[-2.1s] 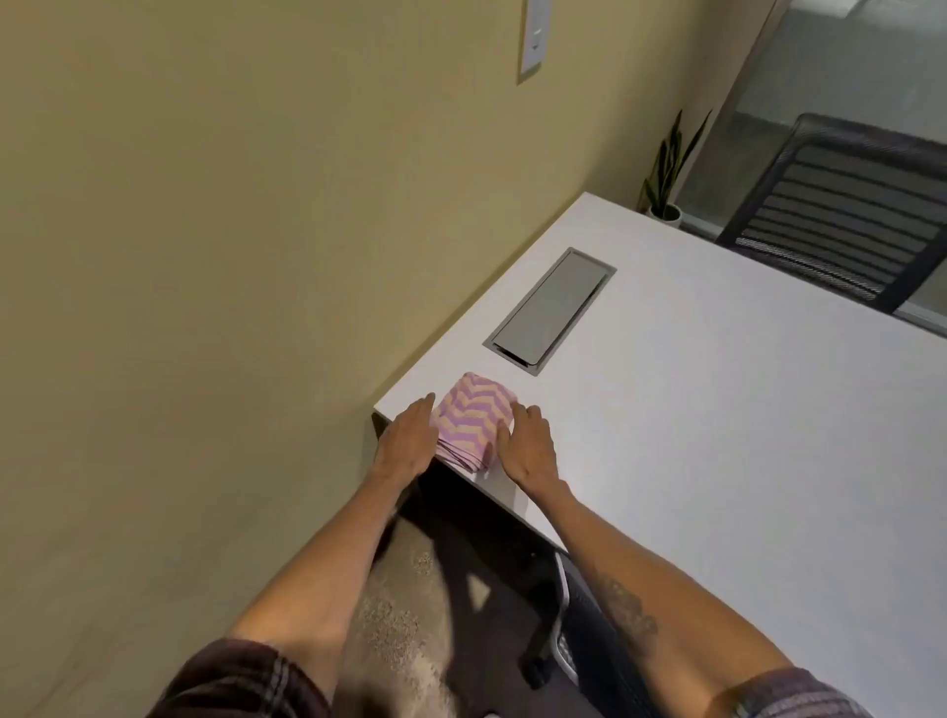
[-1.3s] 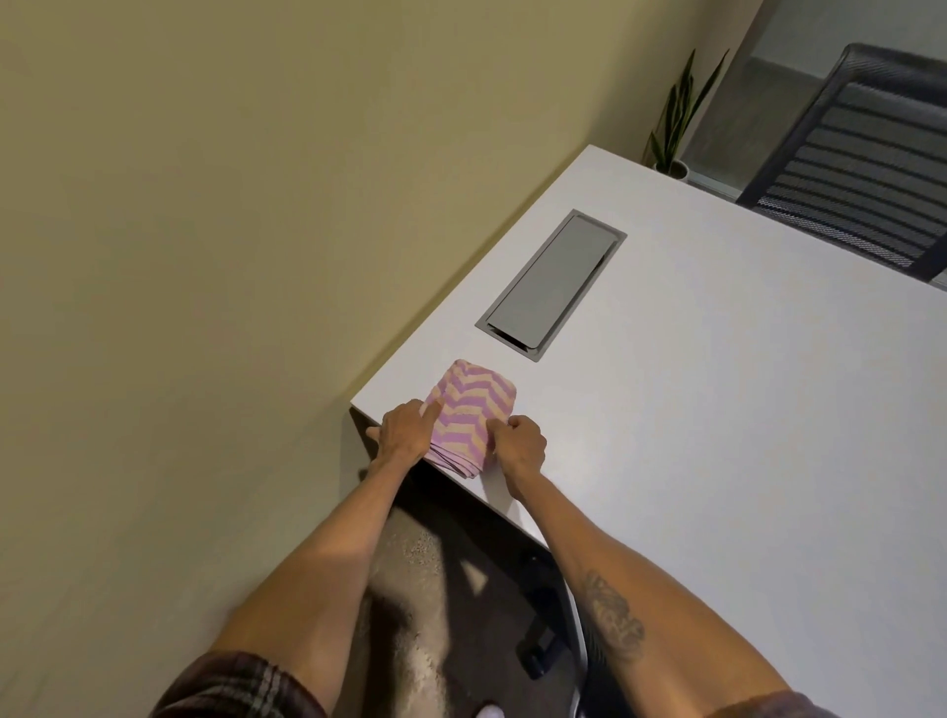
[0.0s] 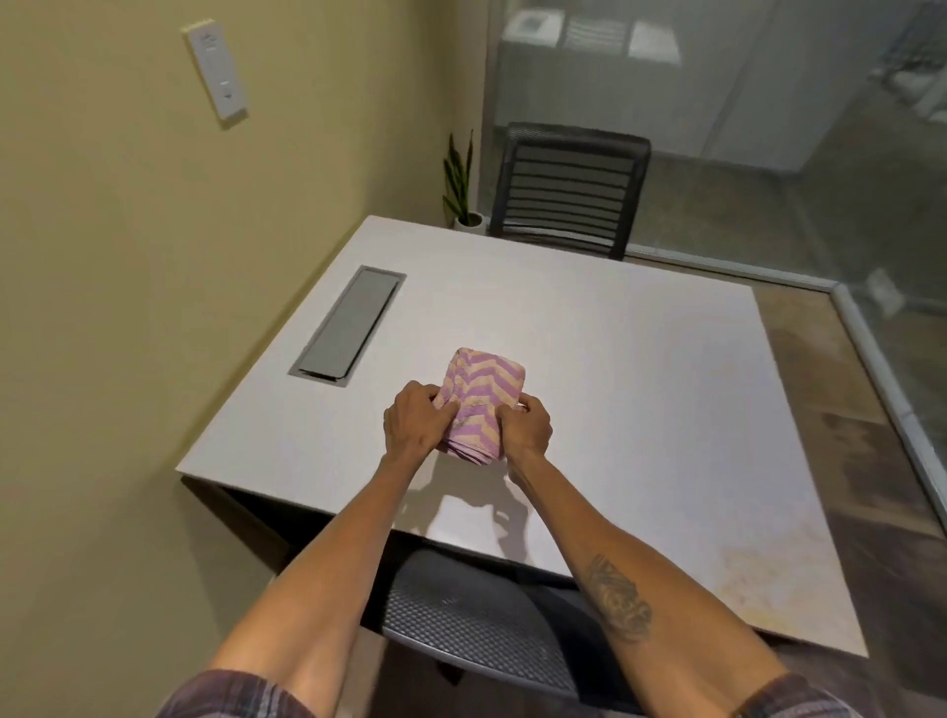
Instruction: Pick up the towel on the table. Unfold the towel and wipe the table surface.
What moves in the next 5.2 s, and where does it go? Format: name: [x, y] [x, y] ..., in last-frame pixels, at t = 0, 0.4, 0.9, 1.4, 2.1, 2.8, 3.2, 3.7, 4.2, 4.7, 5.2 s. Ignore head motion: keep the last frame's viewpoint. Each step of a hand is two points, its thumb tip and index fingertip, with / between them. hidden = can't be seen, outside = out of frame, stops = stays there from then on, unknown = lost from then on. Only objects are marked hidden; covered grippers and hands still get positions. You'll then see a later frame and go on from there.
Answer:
pink zigzag towel: [479, 403] [690, 465] [936, 610] outside outside outside outside outside outside outside [910, 513]
left hand: [464, 403]/[451, 414] [681, 463]/[656, 469] [943, 602]/[889, 571] outside outside outside outside outside outside outside [819, 498]/[794, 498]
right hand: [511, 410]/[517, 399] [727, 476]/[726, 466] outside outside outside outside outside outside outside outside [926, 530]/[929, 517]

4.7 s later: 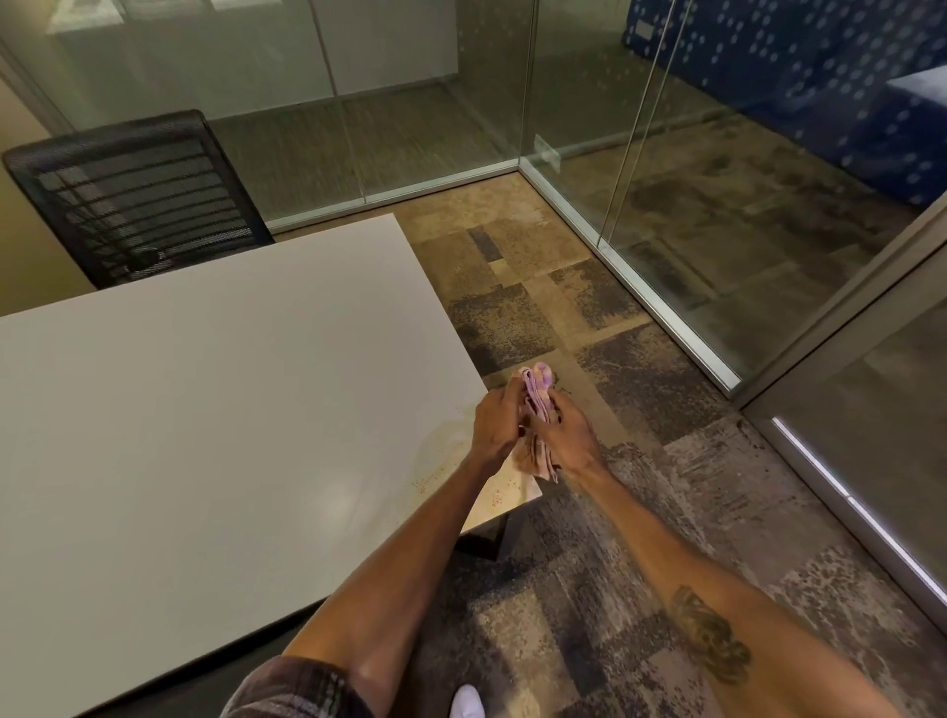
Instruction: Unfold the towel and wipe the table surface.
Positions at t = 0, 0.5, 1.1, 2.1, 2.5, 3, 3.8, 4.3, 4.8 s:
pink zigzag towel: [537, 420] [506, 369] [477, 394] [467, 394] [468, 399] [485, 430] [482, 404] [515, 443] [544, 491]
left hand: [518, 375]/[538, 398] [433, 403]/[432, 408] [366, 474]/[353, 453] [363, 486]/[357, 457] [361, 487]/[356, 457] [361, 487]/[356, 457] [363, 483]/[358, 457] stops
right hand: [526, 412]/[526, 393] [518, 376]/[519, 363] [466, 417]/[464, 402] [446, 400]/[446, 371] [452, 404]/[455, 370] [469, 431]/[472, 392] [468, 395]/[465, 371] [499, 435]/[495, 430] [531, 476]/[526, 472]

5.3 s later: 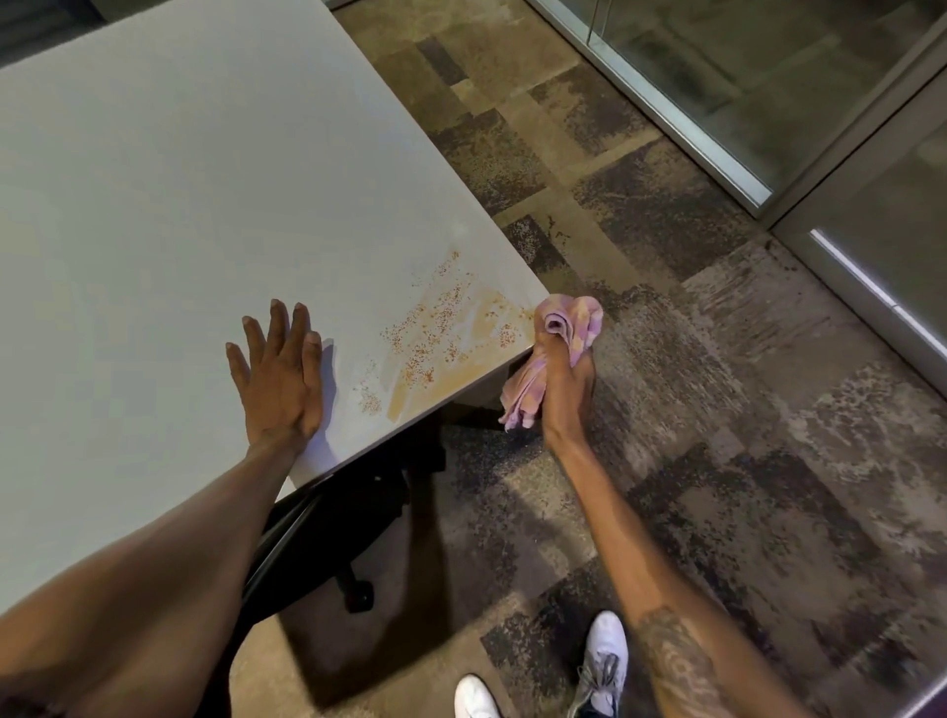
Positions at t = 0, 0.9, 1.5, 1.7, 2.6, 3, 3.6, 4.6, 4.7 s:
pink zigzag towel: [550, 352] [430, 443] [404, 496] [500, 448] [479, 242] [443, 211] [468, 257] [489, 292] [485, 285]
left hand: [304, 336]/[293, 310] [305, 336]/[296, 311] [302, 338]/[294, 311] [303, 337]/[296, 314] [307, 338]/[295, 310] [304, 336]/[292, 307] [299, 342]/[288, 308] [274, 351]/[254, 326] [274, 353]/[253, 327]
right hand: [546, 334]/[547, 326] [429, 420]/[443, 403] [402, 469]/[400, 457] [502, 424]/[500, 430] [455, 209]/[455, 225] [407, 204]/[398, 172] [435, 269]/[420, 226] [433, 293]/[463, 238] [433, 286]/[455, 234]

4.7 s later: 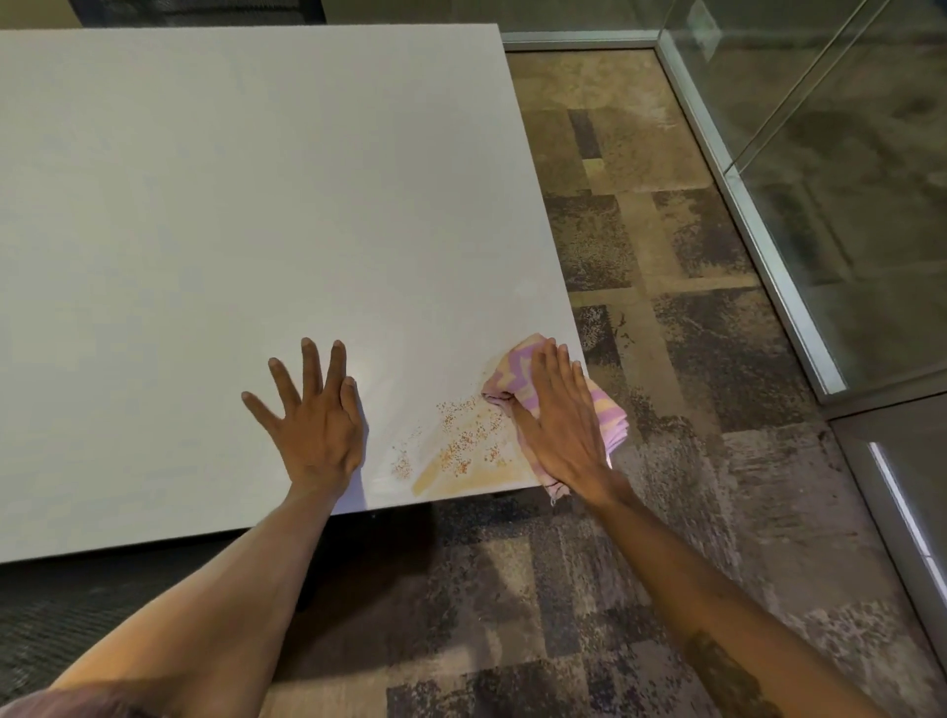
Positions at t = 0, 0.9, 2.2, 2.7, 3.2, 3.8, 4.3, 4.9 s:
pink zigzag towel: [550, 410] [540, 378] [503, 409] [471, 442] [436, 398] [419, 486] [418, 487] [419, 497]
left hand: [340, 384]/[332, 350] [341, 381]/[337, 347] [316, 401]/[323, 361] [317, 403]/[323, 361] [311, 401]/[316, 360] [312, 403]/[317, 362] [309, 403]/[314, 362] [317, 400]/[319, 359]
right hand: [505, 396]/[543, 347] [507, 380]/[498, 337] [461, 410]/[459, 362] [433, 405]/[468, 371] [393, 390]/[398, 346] [369, 493]/[363, 456] [388, 496]/[368, 468] [389, 531]/[357, 497]

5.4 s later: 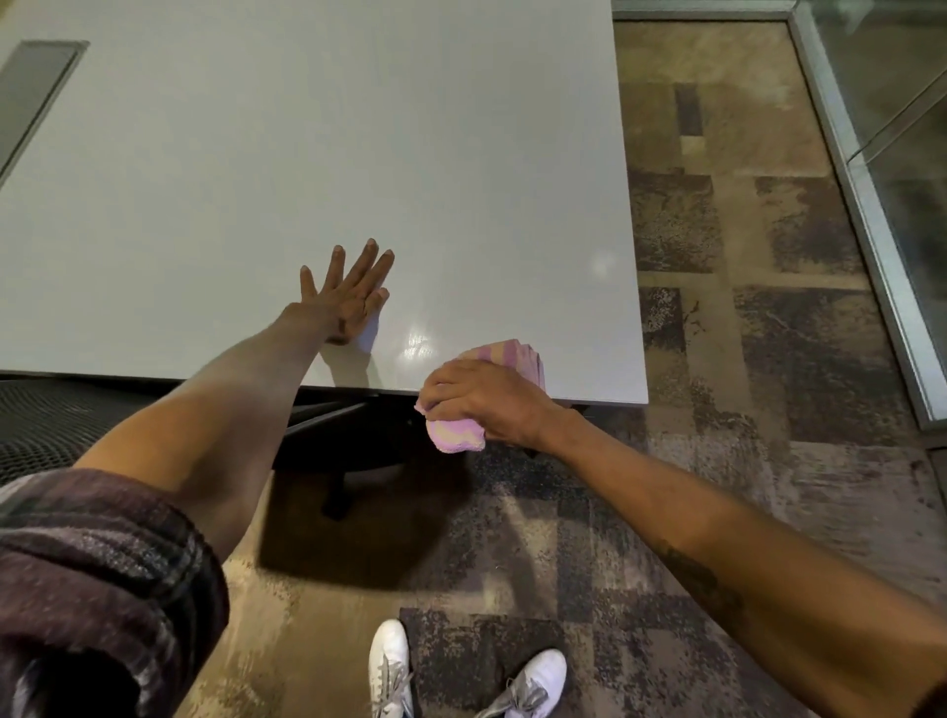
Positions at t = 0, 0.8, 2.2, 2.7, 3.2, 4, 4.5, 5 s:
pink zigzag towel: [479, 394] [470, 392] hidden [651, 349] [618, 347] [601, 226] [534, 260] [509, 373]
right hand: [460, 433]/[430, 418] [449, 411]/[417, 400] unknown

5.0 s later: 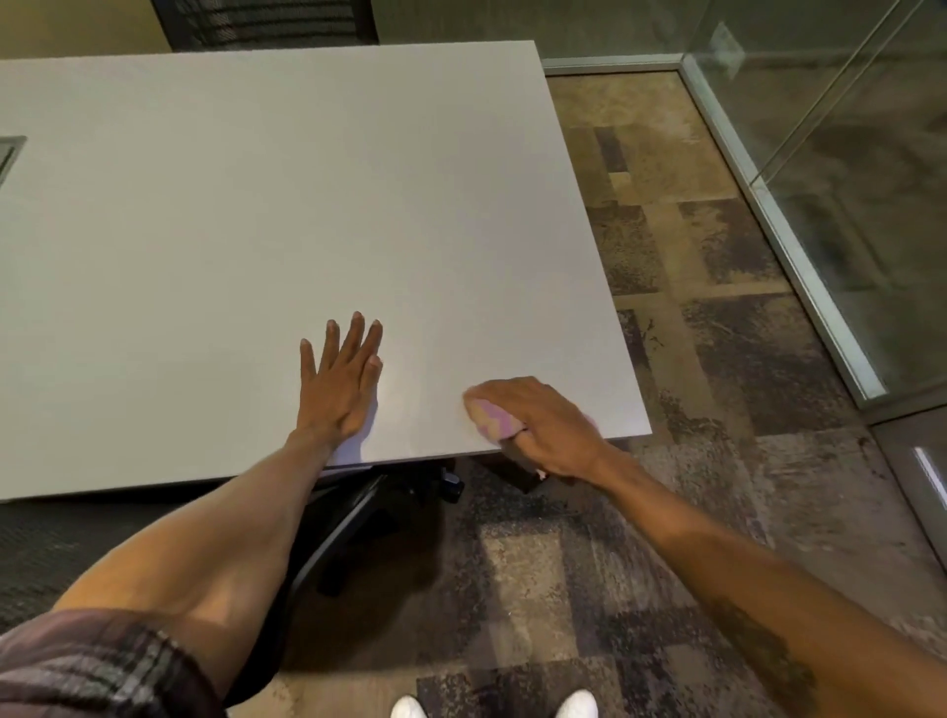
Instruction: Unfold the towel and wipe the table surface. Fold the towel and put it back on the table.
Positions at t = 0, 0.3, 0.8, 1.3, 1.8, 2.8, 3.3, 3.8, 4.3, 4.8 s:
pink zigzag towel: [521, 425] [572, 373] [503, 313] [426, 393] [481, 414] [596, 527] [533, 464] [495, 429] [464, 460] [398, 363]
left hand: [370, 357]/[370, 324] [362, 366]/[369, 330] [350, 365]/[350, 330] [347, 361]/[347, 326] [348, 362]/[348, 328] [394, 374]/[377, 370] [474, 361]/[499, 383] [476, 393]/[472, 372] [471, 408]/[449, 391] [445, 324]/[373, 262]
right hand: [503, 431]/[475, 389] [562, 361]/[551, 322] [489, 304]/[475, 279] [388, 398]/[378, 370] [449, 411]/[436, 380] [558, 517]/[544, 488] [518, 410]/[515, 384] [513, 366]/[515, 318] [518, 363]/[524, 299] [491, 280]/[453, 235]

